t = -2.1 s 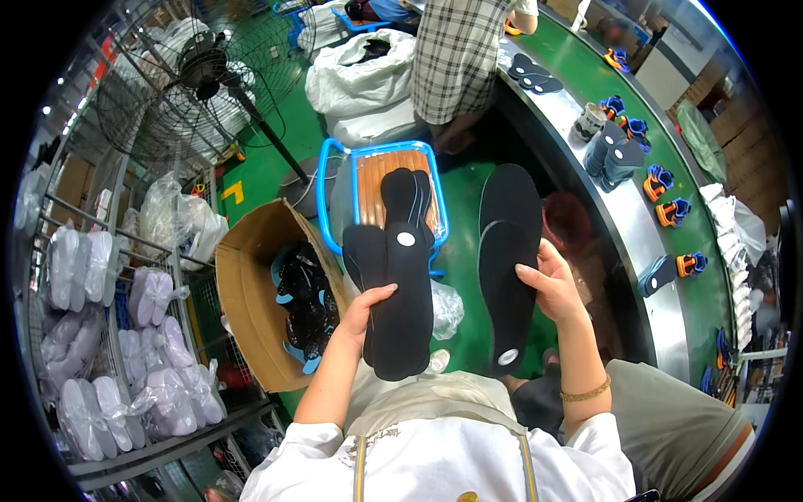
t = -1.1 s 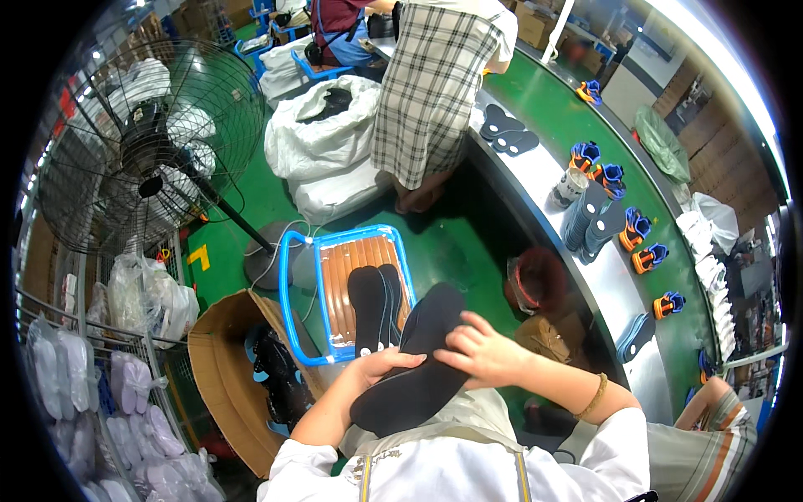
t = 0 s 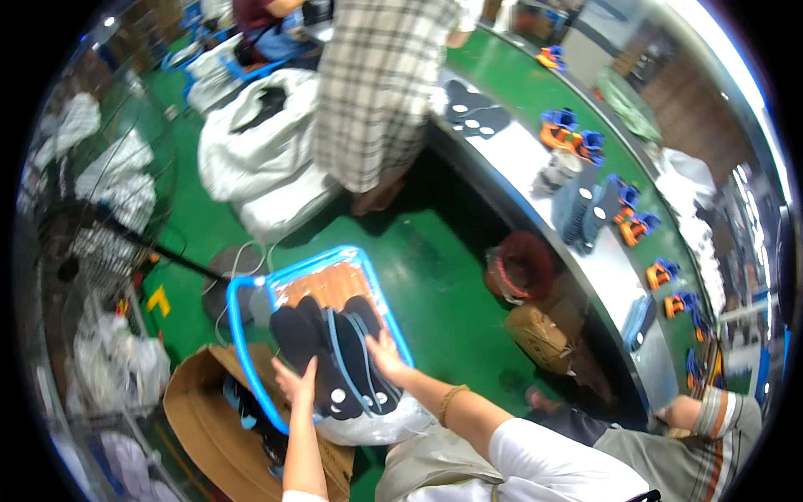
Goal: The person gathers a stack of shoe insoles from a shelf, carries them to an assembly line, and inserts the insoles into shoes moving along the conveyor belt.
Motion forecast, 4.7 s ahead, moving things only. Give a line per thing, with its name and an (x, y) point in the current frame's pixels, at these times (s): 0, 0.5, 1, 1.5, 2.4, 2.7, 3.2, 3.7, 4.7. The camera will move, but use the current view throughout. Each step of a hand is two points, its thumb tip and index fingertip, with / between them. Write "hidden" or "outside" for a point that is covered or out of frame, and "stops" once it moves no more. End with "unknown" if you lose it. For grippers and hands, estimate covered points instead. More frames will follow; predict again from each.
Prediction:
bunch of black insoles: (314, 358) (334, 354) hidden hidden hidden hidden hidden hidden hidden
tall stack of black and blue insoles: (586, 210) (586, 210) (573, 200) (609, 264) (638, 226) stops
black, blue and orange sneaker: (557, 128) (557, 128) (557, 128) (557, 128) (606, 149) (599, 153) (592, 155) (589, 154) (592, 144)
black, blue and orange sneaker: (585, 147) (585, 147) (585, 147) (585, 147) (622, 166) (611, 154) stops
black insole with blue underside: hidden hidden hidden hidden (638, 209) (631, 157) (593, 161) (586, 167) (590, 159)
left hand: (303, 360)/(272, 361) (364, 260)/(343, 247) (568, 176)/(567, 194) (615, 215)/(602, 221) (620, 184)/(623, 178) (607, 155)/(603, 146) (601, 150)/(592, 151) (593, 147)/(586, 150) (595, 148)/(596, 142)
right hand: (355, 337)/(375, 328) (550, 325)/(547, 321) (601, 201)/(602, 205) (632, 269)/(639, 267) (646, 221)/(654, 222) (641, 176)/(644, 176) (594, 168)/(594, 169) (589, 173)/(587, 176) (594, 168)/(596, 168)

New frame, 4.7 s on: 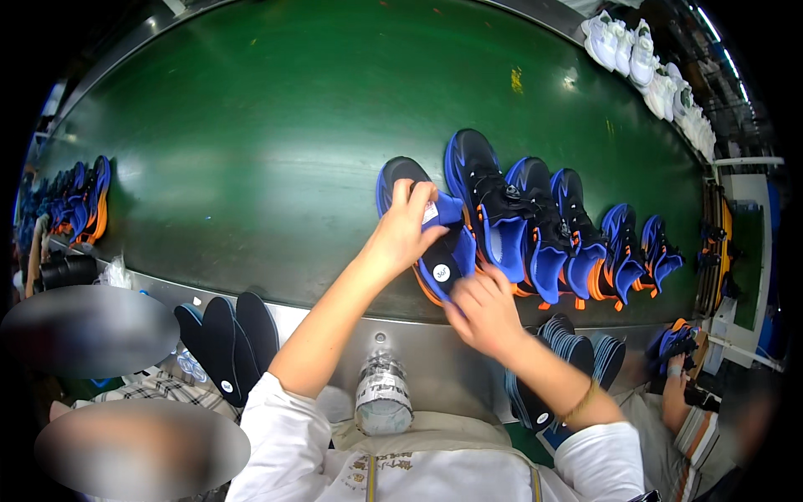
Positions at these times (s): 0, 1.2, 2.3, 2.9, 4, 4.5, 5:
black, blue and orange sneaker: (424, 231) (372, 215) (362, 200) (357, 208) (400, 222) stops
black, blue and orange sneaker: (487, 207) (487, 207) (487, 207) (487, 207) (472, 204) (544, 255) (545, 254)
black insole with blue underside: (437, 260) (379, 241) (376, 238) (368, 225) hidden (395, 234) (395, 234)
black insole with blue underside: hidden hidden hidden hidden hidden (584, 373) (596, 315)
left hand: (439, 223)/(434, 198) (365, 244)/(381, 231) (359, 280)/(385, 261) (361, 200)/(363, 173) (485, 183)/(481, 144) (556, 227)/(543, 229) (564, 230)/(547, 234)
right hand: (447, 309)/(452, 293) (449, 298)/(452, 284) (373, 315)/(376, 279) (365, 295)/(372, 238) (625, 275)/(637, 260) (573, 417)/(591, 396) (603, 321)/(599, 318)

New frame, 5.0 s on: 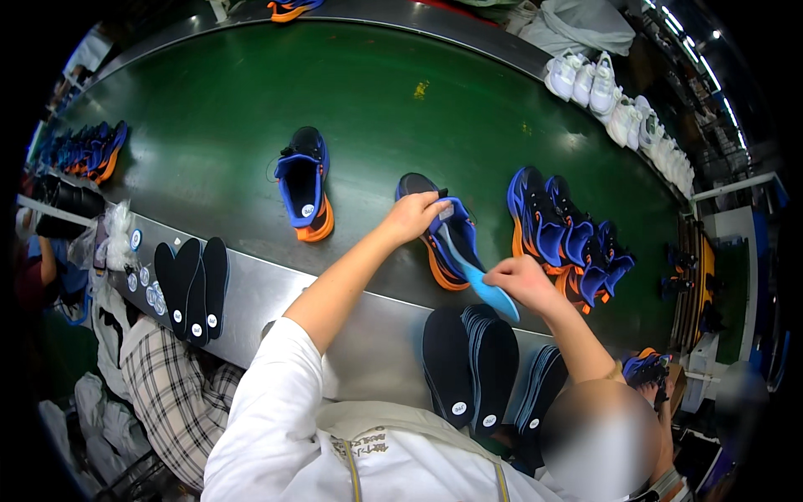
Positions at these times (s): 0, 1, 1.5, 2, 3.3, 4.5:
black, blue and orange sneaker: (304, 184) (304, 184) (304, 184) (304, 184) (304, 184) (282, 169)
black, blue and orange sneaker: (439, 231) (431, 226) (428, 227) (425, 227) (425, 218) (416, 218)
black insole with blue underside: (301, 191) (301, 191) (301, 191) (301, 191) (301, 191) (275, 181)
black insole with blue underside: (481, 279) (443, 236) (441, 235) (437, 239) (437, 233) (435, 233)
left hand: (446, 202)/(436, 209) (435, 202)/(428, 214) (428, 205)/(423, 209) (426, 208)/(423, 205) (434, 220)/(428, 194) (271, 156)/(268, 125)
right hand: (488, 284)/(488, 286) (453, 267)/(456, 263) (440, 251)/(443, 247) (441, 262)/(442, 253) (431, 279)/(444, 266) (435, 273)/(436, 271)

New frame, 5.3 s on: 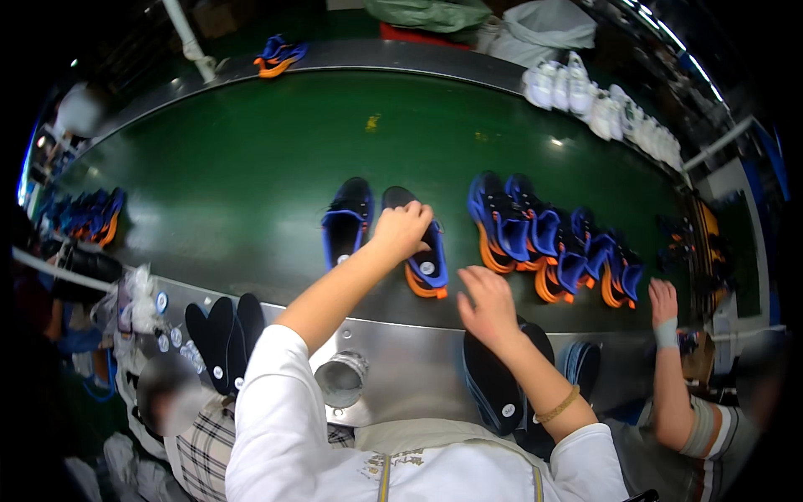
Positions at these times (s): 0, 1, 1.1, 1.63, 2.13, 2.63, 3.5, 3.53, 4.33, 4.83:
tall stack of black and blue insoles: (504, 379) (504, 379) (504, 379) (545, 373) (567, 367) stops
black, blue and orange sneaker: (418, 245) (381, 235) stops
black, blue and orange sneaker: (498, 222) (498, 222) (498, 222) (498, 222) (554, 249) (544, 248) (537, 263) (538, 262) (523, 263) (528, 252)
black insole with blue underside: (425, 260) (392, 244) stops
black insole with blue underside: hidden hidden hidden hidden (544, 378) (555, 376) (553, 278) (553, 273) (545, 267) (540, 264)
left hand: (423, 240)/(424, 206) (584, 441)/(619, 444) (541, 414)/(553, 377) (528, 378)/(505, 361) (551, 260)/(554, 226) (553, 226)/(542, 219) (557, 232)/(545, 240) (556, 234)/(544, 240) (541, 237)/(530, 242) (534, 229)/(535, 215)
right hand: (465, 295)/(468, 270) (561, 302)/(579, 272) (552, 343)/(566, 314) (570, 369)/(587, 347) (535, 418)/(551, 397) (554, 422)/(562, 398) (552, 275)/(554, 274) (553, 279)/(555, 276) (528, 281)/(527, 275) (541, 291)/(543, 291)

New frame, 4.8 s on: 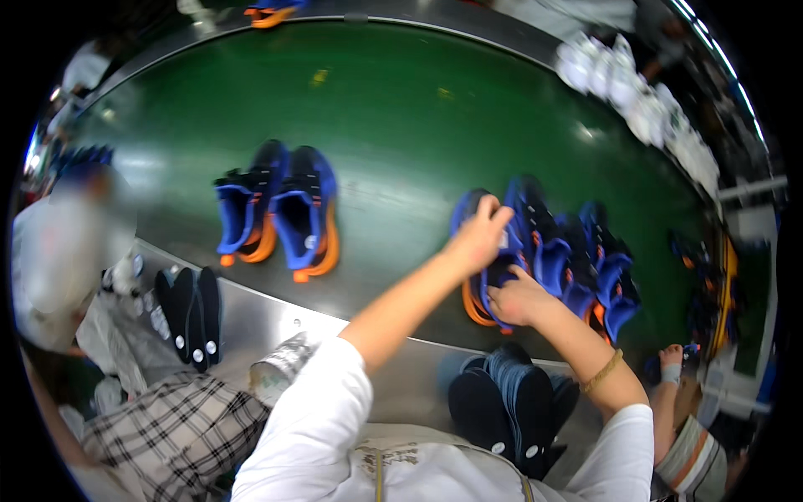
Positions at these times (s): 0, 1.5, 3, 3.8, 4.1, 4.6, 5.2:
black, blue and orange sneaker: (484, 260) (458, 248) (475, 248) stops
black, blue and orange sneaker: (537, 236) (537, 236) (507, 270) (505, 270) (509, 272) (512, 275) (515, 282)
black insole with blue underside: (499, 275) hidden (473, 273) stops
black insole with blue underside: hidden (540, 399) (543, 314) (522, 292) (526, 290) (525, 292) (539, 316)
left hand: (499, 233)/(503, 217) (478, 226)/(480, 210) (549, 244)/(523, 256) (543, 248)/(518, 252) (543, 252)/(524, 251) (542, 249)/(530, 234) (528, 294)/(534, 279)
right hand: (494, 306)/(499, 304) (526, 444)/(531, 426) (530, 312)/(533, 311) (515, 291)/(516, 290) (510, 291)/(511, 286) (507, 305)/(506, 295) (520, 365)/(524, 358)

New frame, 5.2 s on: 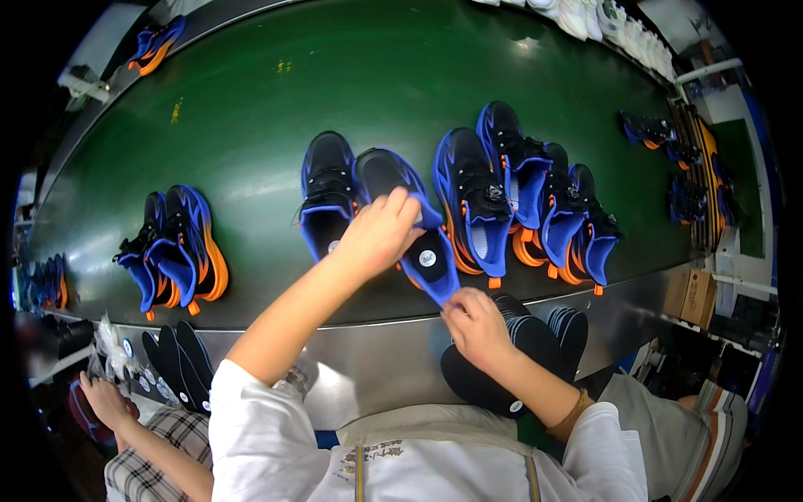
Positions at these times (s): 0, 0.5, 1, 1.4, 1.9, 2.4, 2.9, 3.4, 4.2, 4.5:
black, blue and orange sneaker: (473, 203) (473, 203) (473, 203) (473, 208) (487, 222) (481, 218) (478, 220) (477, 223) (483, 210) (502, 221)
black, blue and orange sneaker: (512, 163) (516, 163) (525, 183) stops
black insole with blue underside: (424, 254) (424, 242) (414, 235) stops
black insole with blue underside: hidden hidden hidden (500, 374) (519, 242) (500, 234) (492, 225) (494, 236) (488, 228) (504, 235)
left hand: (417, 233)/(410, 214) (396, 207)/(398, 200) (353, 177)/(344, 197) (494, 205)/(488, 176) (500, 178)/(473, 200) (500, 182)/(477, 192) (498, 183)/(472, 204) (490, 186)/(481, 174) (482, 187)/(476, 188) (496, 152)/(486, 154)
right hand: (448, 317)/(449, 308) (516, 224)/(524, 194) (541, 301)/(544, 290) (501, 412)/(519, 395) (531, 272)/(531, 267) (500, 266)/(509, 250) (489, 242)/(486, 240) (500, 267)/(504, 260) (495, 288)/(494, 268) (563, 341)/(570, 314)

